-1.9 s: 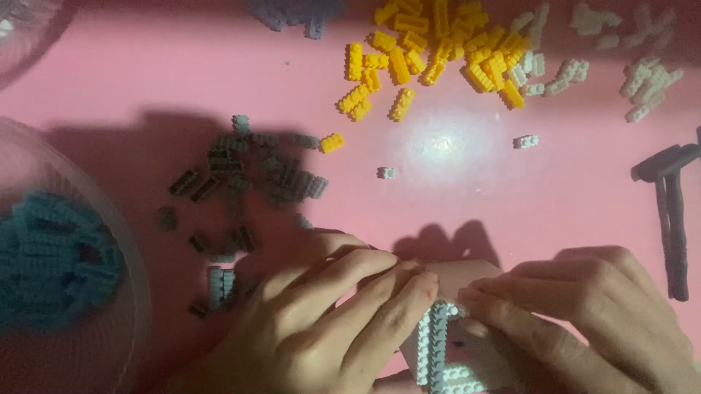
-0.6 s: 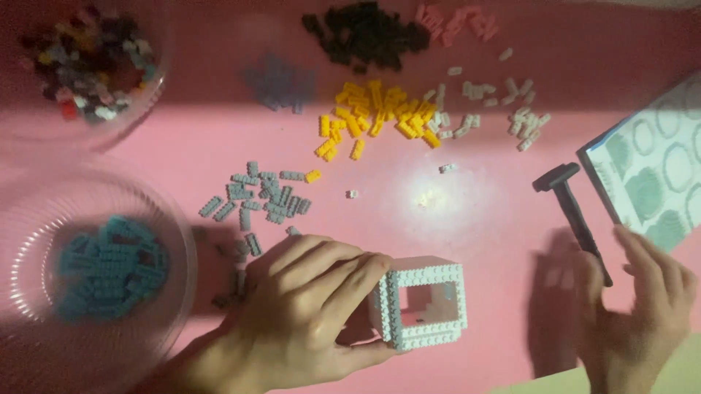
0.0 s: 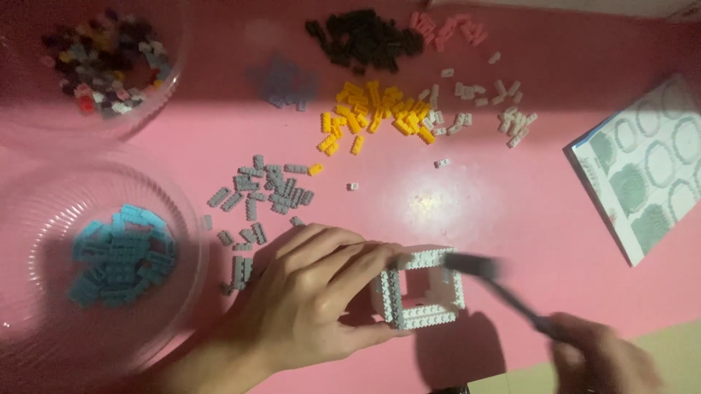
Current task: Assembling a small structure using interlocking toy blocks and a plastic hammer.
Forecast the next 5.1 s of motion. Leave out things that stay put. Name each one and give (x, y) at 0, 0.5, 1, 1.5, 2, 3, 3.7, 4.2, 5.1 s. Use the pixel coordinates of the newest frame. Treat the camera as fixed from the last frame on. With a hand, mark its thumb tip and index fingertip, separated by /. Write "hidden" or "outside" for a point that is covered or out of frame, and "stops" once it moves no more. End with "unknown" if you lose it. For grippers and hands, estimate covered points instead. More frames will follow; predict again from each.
white toy block house: (418, 288) (415, 297) (411, 288) (413, 283) (414, 279) (410, 277) (416, 271) (410, 260) (405, 263)
black plastic hammer: (513, 298) (480, 309) (572, 199) (576, 187) stops
small white block: hidden hidden hidden hidden hidden hidden (471, 232) (424, 247) (420, 250)
left hand: (396, 328)/(394, 254) (395, 334)/(385, 257) (391, 326)/(384, 252) (397, 325)/(386, 242) (398, 316)/(383, 238) (396, 309)/(372, 237) (400, 320)/(389, 230) (373, 266)/(379, 230) (381, 266)/(380, 233)
right hand: (571, 334)/(571, 331) (504, 340)/(511, 323) (606, 235)/(595, 237) (554, 103)/(560, 86) (520, 119)/(517, 104) (535, 94)/(533, 80) (475, 249)/(470, 229) (432, 260)/(429, 233) (431, 261)/(427, 236)

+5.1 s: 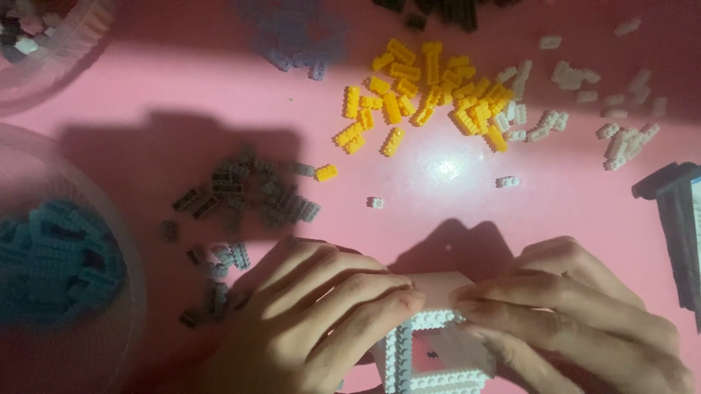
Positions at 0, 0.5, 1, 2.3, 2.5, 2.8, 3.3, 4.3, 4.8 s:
white toy block house: (432, 341) (431, 352) (443, 361) (427, 380) (429, 382) (425, 379) outside outside outside
black plastic hammer: (679, 232) (679, 232) (679, 232) (527, 318) (529, 313) (614, 339) (621, 280) (610, 282) (610, 282)
left hand: (398, 354)/(404, 292) outside/(404, 296) outside/(411, 310) outside/(402, 331) outside/(401, 335) outside/(401, 327) outside/(399, 355) outside/(421, 350) outside/(445, 371)
right hand: (467, 334)/(468, 300) (456, 361)/(463, 307) (661, 283)/(700, 256) (546, 388)/(540, 367) (543, 380)/(542, 361) outside/(601, 381) (630, 331)/(621, 327) (369, 249)/(357, 229) (482, 303)/(480, 289)

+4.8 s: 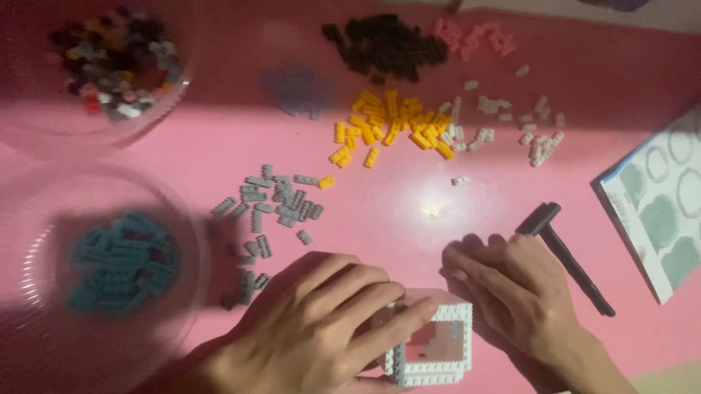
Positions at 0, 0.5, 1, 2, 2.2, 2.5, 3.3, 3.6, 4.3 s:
white toy block house: (430, 339) (437, 338) (446, 329) (442, 319) (438, 321) (434, 322) (439, 338) (436, 346) (442, 364)
black plastic hammer: (566, 256) (566, 256) (566, 256) (566, 256) (566, 256) (566, 256) (576, 277) (618, 378) (565, 274)
tiny square white block: hidden (456, 260) (481, 328) (468, 325) hidden hidden hidden hidden hidden
left hand: (411, 376)/(428, 297) (406, 393)/(427, 308) (406, 392)/(429, 299) (402, 345)/(434, 298) (417, 380)/(434, 302) (410, 380)/(432, 299) (407, 383)/(407, 294) (406, 381)/(399, 299) outside/(389, 304)
right hand: (461, 274)/(455, 257) (468, 276)/(471, 251) (496, 333)/(499, 308) (475, 333)/(469, 306) (478, 343)/(467, 314) (474, 350)/(472, 329) (596, 297)/(604, 293) (617, 392)/(610, 370) (578, 300)/(584, 288)

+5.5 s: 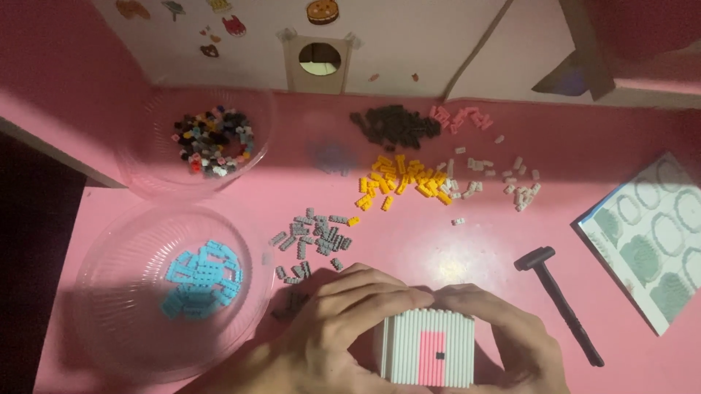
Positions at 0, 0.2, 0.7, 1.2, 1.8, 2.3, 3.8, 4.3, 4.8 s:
white toy block house: (427, 348) (426, 351) (432, 357) (463, 285) (471, 303) (471, 303) (431, 300) (418, 277) (424, 288)
black plastic hammer: (560, 301) (560, 301) (560, 301) (560, 301) (555, 298) (562, 387) (527, 292) stops
long gray block strip: hidden hidden hidden (372, 365) (372, 365) (372, 365) (366, 367) (365, 364) (422, 304)
left hand: (424, 388)/(418, 297) (421, 393)/(420, 304) outside/(422, 320) (381, 302)/(345, 325) (394, 303)/(368, 318) (459, 366)/(443, 211) (400, 338)/(403, 225) (399, 315)/(388, 213) (397, 330)/(400, 226)
right hand: (436, 389)/(445, 306) (436, 387)/(450, 309) (471, 379)/(451, 324) (451, 327)/(491, 285) (564, 332)/(584, 321) outside (374, 380)/(387, 372) outside/(391, 328) (437, 355)/(448, 271)

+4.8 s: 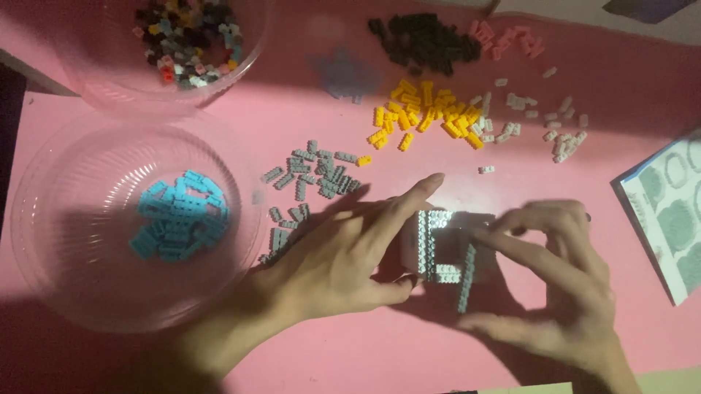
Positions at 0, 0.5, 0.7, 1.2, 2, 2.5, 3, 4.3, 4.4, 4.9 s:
white toy block house: (449, 247) (447, 245) (445, 243) (444, 242) (461, 248) (457, 242) (456, 241) (494, 336) (494, 335) (454, 330)
long gray block strip: (468, 276) (437, 239) (431, 234) (424, 232) (440, 259) (422, 244) (426, 232) (550, 279) (562, 276) (531, 289)
left hand: (410, 291)/(430, 172) (401, 291)/(426, 171) (400, 287)/(426, 170) (399, 284)/(428, 168) (420, 299)/(445, 203) (415, 292)/(436, 206) (416, 299)/(425, 194) (418, 358)/(467, 266) (437, 373)/(465, 264) (445, 383)/(478, 295)
right hand: (457, 322)/(483, 230) (446, 284)/(456, 208) (444, 284)/(452, 205) (456, 289)/(442, 201) (464, 273)/(456, 252) (452, 264)/(444, 256) (456, 280)/(460, 257) (476, 379)/(545, 291) (476, 382)/(548, 291) (466, 355)/(496, 276)

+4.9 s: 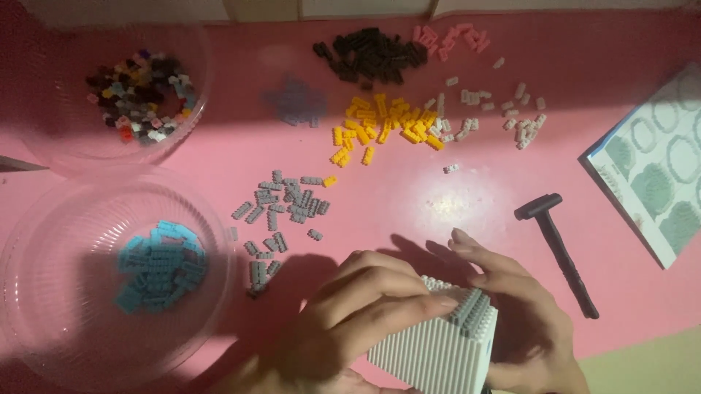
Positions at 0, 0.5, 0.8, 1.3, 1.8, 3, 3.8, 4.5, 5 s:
white toy block house: (436, 339) (450, 337) (449, 316) (452, 331) (432, 281) (407, 244) (415, 287) (407, 289) (402, 281)
long gray block strip: (467, 308) (466, 293) (472, 279) (495, 301) (455, 241) (436, 231) (440, 267) (413, 264) (395, 259)
left hand: outside/(444, 307) (437, 393)/(440, 285) (428, 354)/(423, 237) (412, 363)/(410, 229) (409, 304)/(370, 195) (403, 284)/(359, 199) (410, 361)/(408, 231) (391, 309)/(390, 220) (400, 336)/(387, 212)
right hand: (455, 360)/(472, 279) (458, 355)/(474, 276) (469, 348)/(491, 264) (464, 359)/(484, 274) (469, 335)/(493, 248) outside/(640, 360) (545, 127)/(535, 103) (551, 140)/(556, 117) (560, 129)/(560, 111)

